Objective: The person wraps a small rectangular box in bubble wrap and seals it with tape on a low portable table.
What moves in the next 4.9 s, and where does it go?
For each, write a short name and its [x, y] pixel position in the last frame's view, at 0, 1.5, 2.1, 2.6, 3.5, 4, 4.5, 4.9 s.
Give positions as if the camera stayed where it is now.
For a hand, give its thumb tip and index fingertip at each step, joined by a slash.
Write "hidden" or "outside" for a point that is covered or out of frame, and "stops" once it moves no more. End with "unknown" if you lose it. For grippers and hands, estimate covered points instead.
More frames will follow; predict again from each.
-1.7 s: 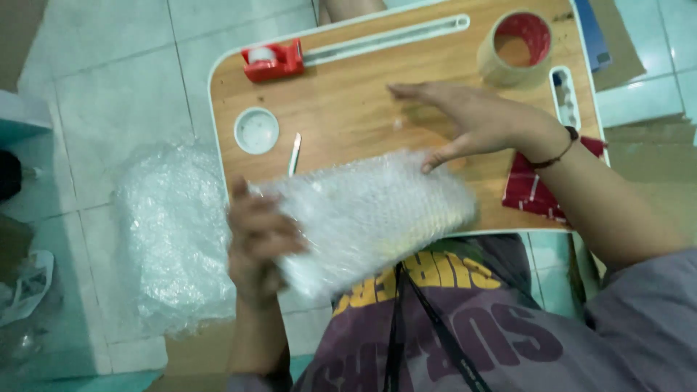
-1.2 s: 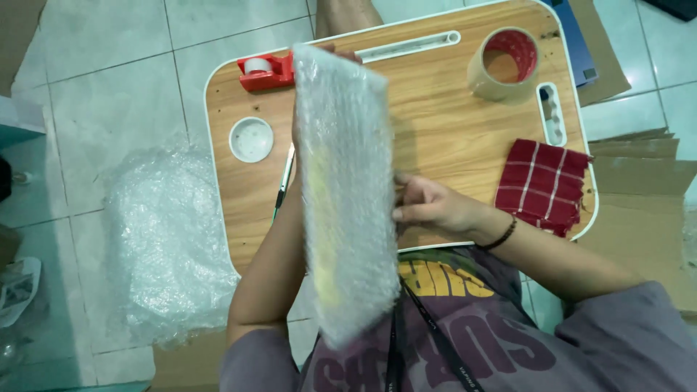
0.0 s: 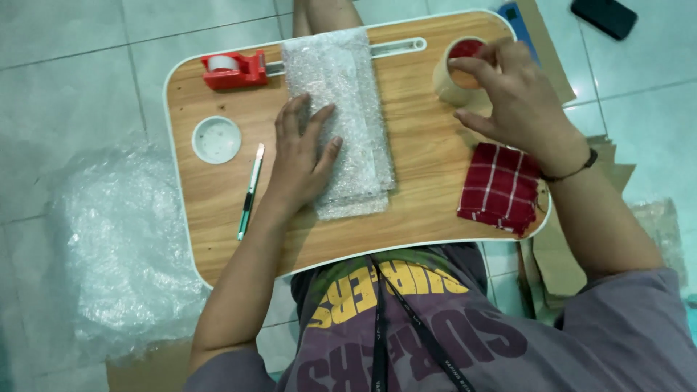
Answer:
clear packing tape roll: [463, 71] [368, 153] [356, 139] [361, 143] [368, 153] [379, 184] [381, 200] [381, 194]
left hand: [338, 139]/[330, 107] [378, 161]/[373, 145] [365, 152]/[359, 148] [363, 150]/[359, 143] [363, 157]/[356, 161] [365, 174]/[360, 178] [368, 186]/[363, 191] [366, 183]/[360, 187]
right hand: [462, 106]/[457, 64] [377, 173]/[376, 151] [366, 165]/[366, 130] [370, 167]/[381, 144] [373, 180]/[381, 156] [380, 202]/[381, 174] [385, 200]/[388, 185] [383, 196]/[390, 184]

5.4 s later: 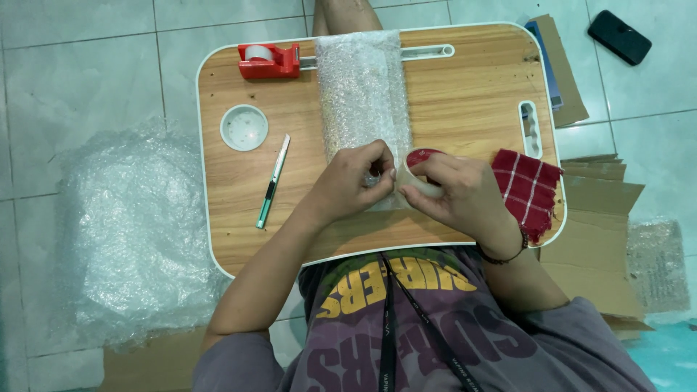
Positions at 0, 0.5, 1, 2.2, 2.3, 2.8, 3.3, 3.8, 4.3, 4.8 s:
clear packing tape roll: [421, 177] [419, 172] [419, 169] [415, 170] [416, 170] [416, 170] [416, 171] [430, 164] [434, 198] [426, 212]
left hand: [394, 175]/[385, 175] [394, 161]/[389, 163] [392, 157]/[390, 156] [384, 153]/[387, 151] [384, 153]/[387, 151] [389, 156]/[389, 150] [393, 152]/[391, 152] [400, 157]/[398, 159] [400, 198]/[397, 200] [381, 200]/[382, 205]
right hand: [404, 186]/[413, 177] [402, 178]/[414, 169] [403, 175]/[415, 166] [399, 195]/[409, 168] [399, 195]/[410, 169] [400, 190]/[412, 168] [399, 189]/[416, 170] [416, 184]/[446, 165] [421, 208]/[438, 192] [426, 238]/[438, 197]

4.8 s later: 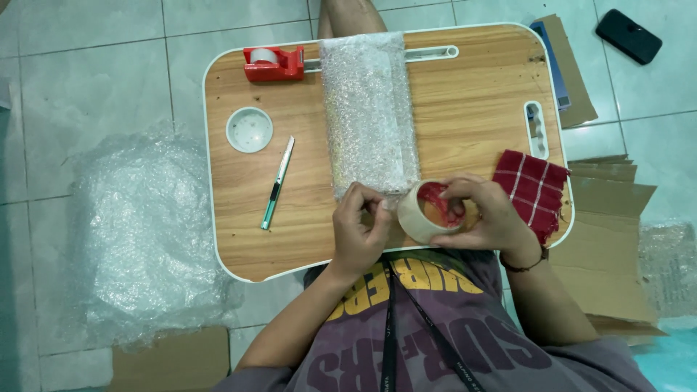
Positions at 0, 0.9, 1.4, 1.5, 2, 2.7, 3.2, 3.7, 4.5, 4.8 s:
clear packing tape roll: [430, 211] [440, 221] stops
left hand: [385, 199]/[386, 204] [384, 209]/[386, 216] stops
right hand: [431, 237]/[442, 196] [431, 249]/[442, 207] [431, 241]/[434, 197] [432, 241]/[434, 198] [431, 240]/[433, 199] [431, 240]/[431, 201] [430, 241]/[431, 203] [431, 241]/[433, 202] [429, 239]/[442, 206] [435, 235]/[460, 196]

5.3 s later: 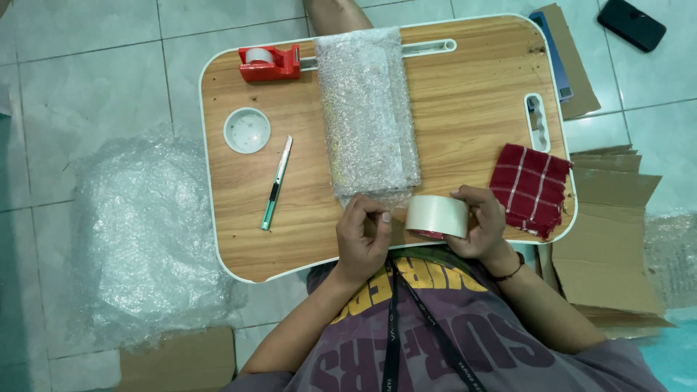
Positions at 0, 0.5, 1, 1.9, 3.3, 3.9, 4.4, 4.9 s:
left hand: [385, 212]/[388, 215] [383, 210]/[387, 213] [386, 208]/[389, 214] [383, 208]/[385, 213] [384, 203]/[383, 214] [380, 202]/[380, 212] [378, 204]/[378, 214] [373, 194]/[372, 205]
right hand: [438, 223]/[453, 192] [433, 228]/[449, 195] [434, 219]/[447, 185] [433, 226]/[446, 185] [445, 227]/[454, 186] [434, 221]/[444, 184] [432, 220]/[441, 184] [445, 222]/[452, 179]

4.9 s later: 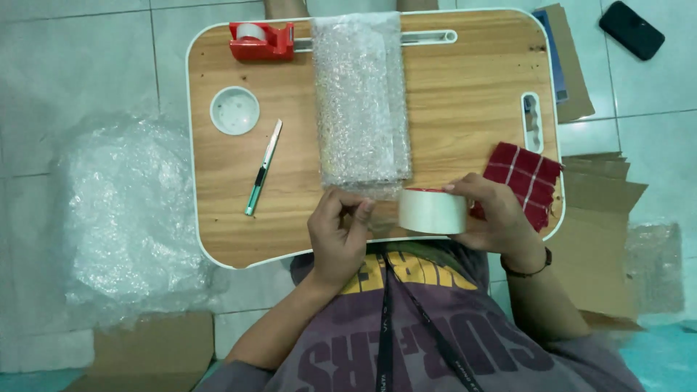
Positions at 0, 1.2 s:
clear packing tape roll: [432, 211] [450, 205]
left hand: [369, 198]/[367, 209] [351, 194]/[349, 200]
right hand: [438, 229]/[447, 186] [443, 203]/[435, 180]

